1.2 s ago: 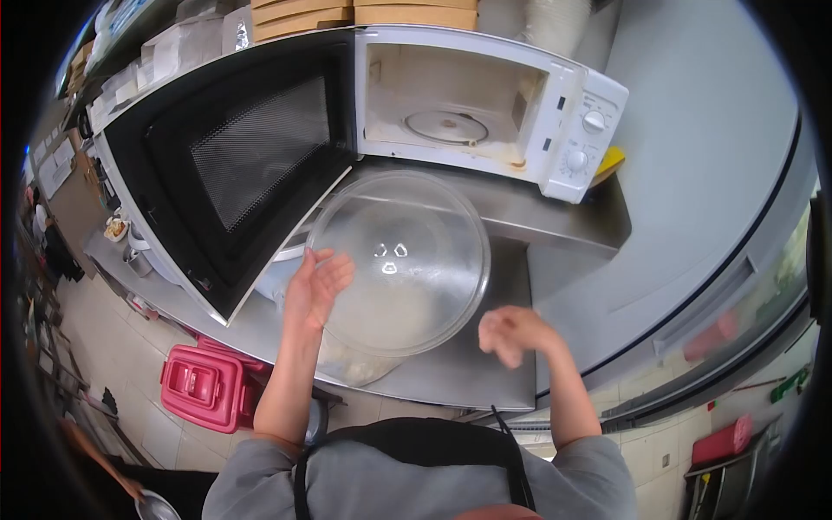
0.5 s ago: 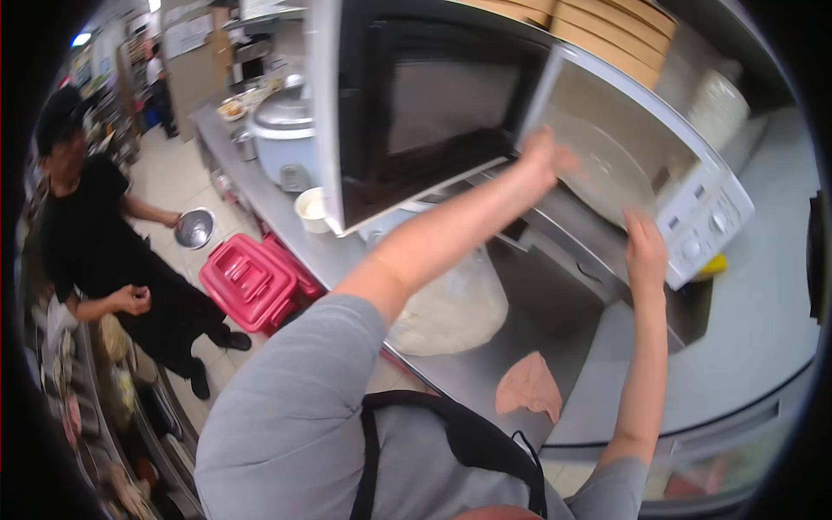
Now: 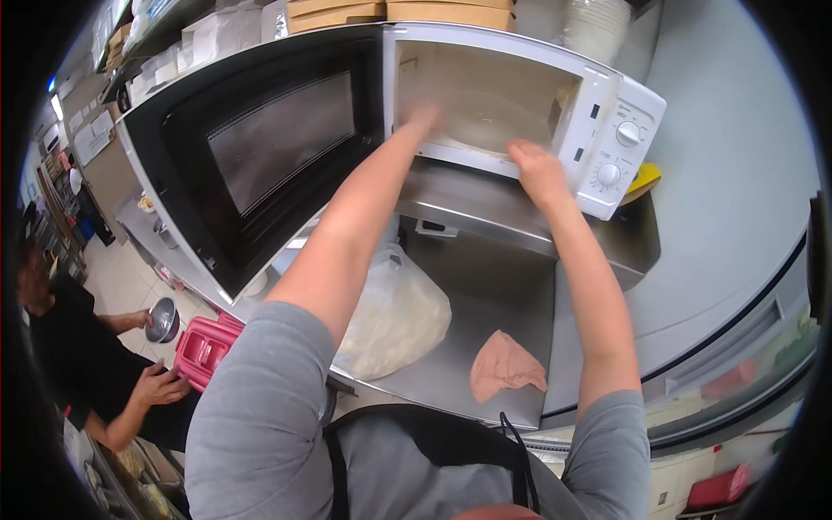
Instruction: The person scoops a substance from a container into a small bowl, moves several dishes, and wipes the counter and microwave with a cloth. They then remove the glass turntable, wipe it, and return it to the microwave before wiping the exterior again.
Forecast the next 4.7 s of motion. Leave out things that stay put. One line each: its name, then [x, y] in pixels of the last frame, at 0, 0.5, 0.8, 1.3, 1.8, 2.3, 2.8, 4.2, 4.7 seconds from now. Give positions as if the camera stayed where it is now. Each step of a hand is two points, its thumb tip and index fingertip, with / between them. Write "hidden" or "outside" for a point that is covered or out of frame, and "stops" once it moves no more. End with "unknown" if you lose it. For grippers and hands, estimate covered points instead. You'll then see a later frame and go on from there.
microwave door: [260, 149] [260, 149] [260, 149] [260, 149] [260, 149] [275, 154] [483, 107] [480, 118] [480, 118]
pink cloth: [506, 367] [506, 367] [506, 367] [506, 367] [506, 367] [506, 367] [505, 367] [629, 74] [484, 22]
left hand: [437, 110]/[431, 112] [447, 104]/[448, 98] [465, 111]/[473, 114] [472, 118]/[464, 115] [376, 58]/[363, 25] [139, 201]/[150, 147] [593, 201]/[585, 151] [346, 362]/[354, 350] [378, 370]/[388, 357]
right hand: [527, 156]/[513, 143] [524, 150]/[515, 144] [513, 157]/[498, 145] [508, 151]/[509, 150] [504, 149]/[511, 144] [547, 189]/[545, 181] [491, 388]/[494, 375] [620, 75]/[634, 77] [497, 22]/[479, 18]

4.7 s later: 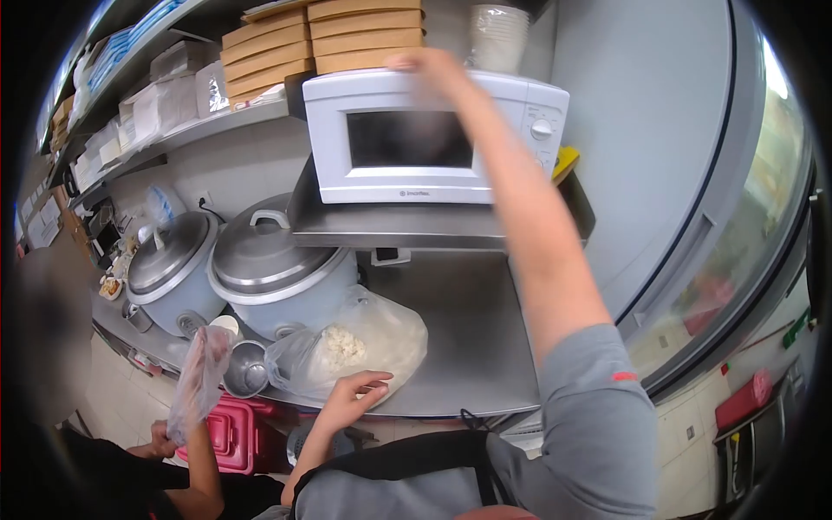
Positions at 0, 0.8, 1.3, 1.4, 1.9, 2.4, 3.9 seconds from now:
pink cloth: [403, 62] [543, 199] [556, 215] [537, 218] [341, 229] [530, 239] hidden
left hand: [383, 385]/[387, 372] [404, 392]/[408, 383] [429, 395]/[433, 384] [433, 398]/[437, 387] [465, 412]/[464, 402] [398, 498]/[397, 487] outside
right hand: [416, 62]/[399, 61] [536, 201]/[542, 202] [570, 222]/[570, 217] [551, 220]/[549, 215] [335, 244]/[328, 231] [523, 253]/[526, 232] outside

